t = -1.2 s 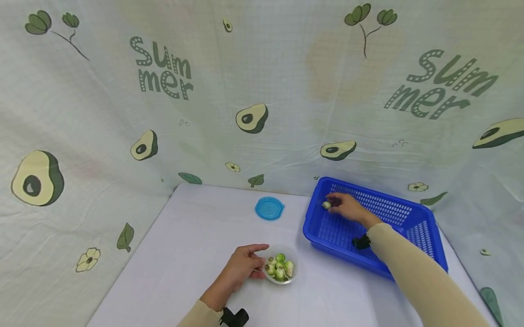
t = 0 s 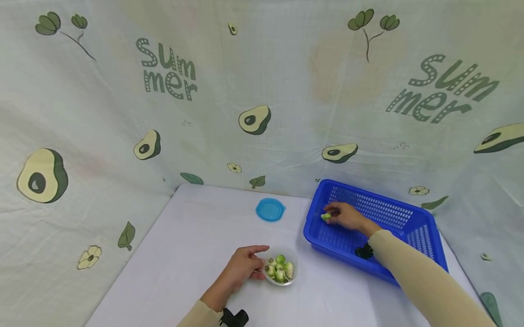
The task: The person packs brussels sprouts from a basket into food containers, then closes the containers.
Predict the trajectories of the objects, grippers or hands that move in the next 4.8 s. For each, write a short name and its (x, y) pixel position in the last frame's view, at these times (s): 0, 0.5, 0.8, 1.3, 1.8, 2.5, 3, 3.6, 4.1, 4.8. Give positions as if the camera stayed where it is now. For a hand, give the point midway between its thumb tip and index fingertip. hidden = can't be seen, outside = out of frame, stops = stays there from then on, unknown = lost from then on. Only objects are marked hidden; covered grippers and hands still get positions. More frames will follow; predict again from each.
green brussels sprout: (326, 216) (331, 208) (335, 205) (338, 203) (336, 205) (327, 218) (322, 226) (304, 240) (295, 255) (292, 259)
right hand: (328, 219) (335, 212) (340, 207) (344, 205) (343, 208) (333, 221) (327, 230) (308, 246) (298, 260) (296, 265)

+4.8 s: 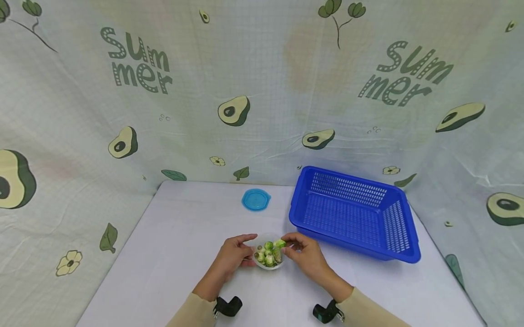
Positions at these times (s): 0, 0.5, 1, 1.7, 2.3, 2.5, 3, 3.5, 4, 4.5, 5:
green brussels sprout: (279, 243) (279, 244) (278, 254) stops
left hand: (256, 247) (255, 246) (255, 247) (256, 246) (248, 239) (239, 226) (229, 187) (233, 176) (235, 177) (239, 180) (231, 186)
right hand: (283, 249) (282, 249) (285, 248) (285, 247) (291, 236) (293, 223) (281, 180) (273, 171) (267, 176) (275, 185) (274, 187)

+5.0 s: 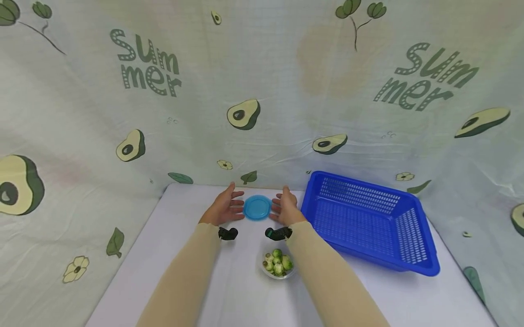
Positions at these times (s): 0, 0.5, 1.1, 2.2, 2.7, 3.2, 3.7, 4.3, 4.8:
round light blue lid: (257, 207) (251, 208) (254, 203) (277, 229) (280, 254) (279, 259) (280, 252) (279, 260) (279, 260)
left hand: (239, 190) (231, 193) (240, 202) (261, 224) (264, 248) (264, 253) (266, 247) (266, 254) (266, 255)
right hand: (283, 193) (271, 195) (270, 197) (294, 223) (297, 247) (295, 253) (297, 249) (296, 255) (297, 255)

